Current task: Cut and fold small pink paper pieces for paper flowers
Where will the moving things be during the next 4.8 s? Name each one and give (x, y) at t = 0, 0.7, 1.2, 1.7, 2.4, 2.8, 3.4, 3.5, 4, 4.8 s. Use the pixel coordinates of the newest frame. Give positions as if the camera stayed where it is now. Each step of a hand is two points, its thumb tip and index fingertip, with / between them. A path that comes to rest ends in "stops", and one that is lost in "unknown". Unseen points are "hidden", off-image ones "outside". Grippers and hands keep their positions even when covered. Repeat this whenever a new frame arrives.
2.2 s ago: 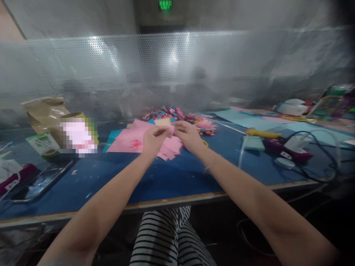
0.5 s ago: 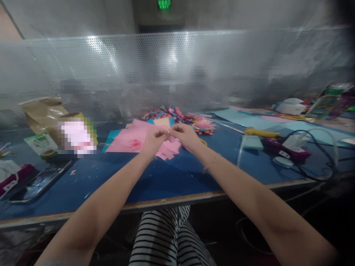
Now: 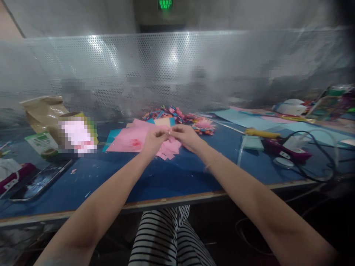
left hand: (169, 136)/(170, 136) (170, 136)/(170, 138) (167, 133)/(166, 132) (169, 134)/(165, 131) (171, 134)/(168, 133) (168, 132)/(168, 129) (164, 130)/(164, 130) (164, 130)/(164, 130) (166, 131)/(165, 132) (168, 133)/(166, 134)
right hand: (169, 134)/(170, 133) (171, 130)/(172, 132) (171, 137)/(166, 134) (174, 132)/(170, 130) (178, 132)/(171, 132) (176, 133)/(171, 133) (168, 135)/(166, 132) stops

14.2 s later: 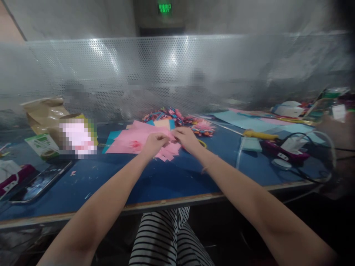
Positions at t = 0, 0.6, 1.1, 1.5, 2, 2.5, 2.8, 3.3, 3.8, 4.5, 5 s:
left hand: (169, 139)/(169, 142) (167, 133)/(169, 140) (166, 137)/(165, 133) (167, 141)/(164, 134) (169, 141)/(165, 137) (169, 141)/(165, 137) (169, 140)/(166, 137) (167, 140)/(166, 137) (166, 139)/(164, 137) (169, 142)/(166, 138) (170, 142)/(167, 138)
right hand: (171, 131)/(173, 137) (170, 135)/(169, 138) (168, 139)/(163, 136) (168, 138)/(166, 136) (168, 140)/(166, 139) (168, 138)/(167, 139) stops

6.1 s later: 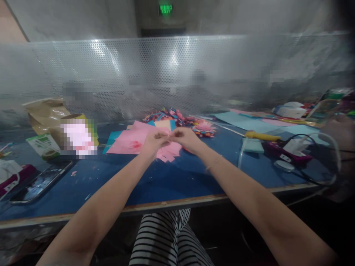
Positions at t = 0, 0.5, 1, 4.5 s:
small pink paper piece: (169, 136) (169, 136) (170, 137) (146, 120)
left hand: (170, 137)/(167, 136) (170, 137)/(167, 134) (169, 138)/(167, 139) (149, 122)/(150, 125)

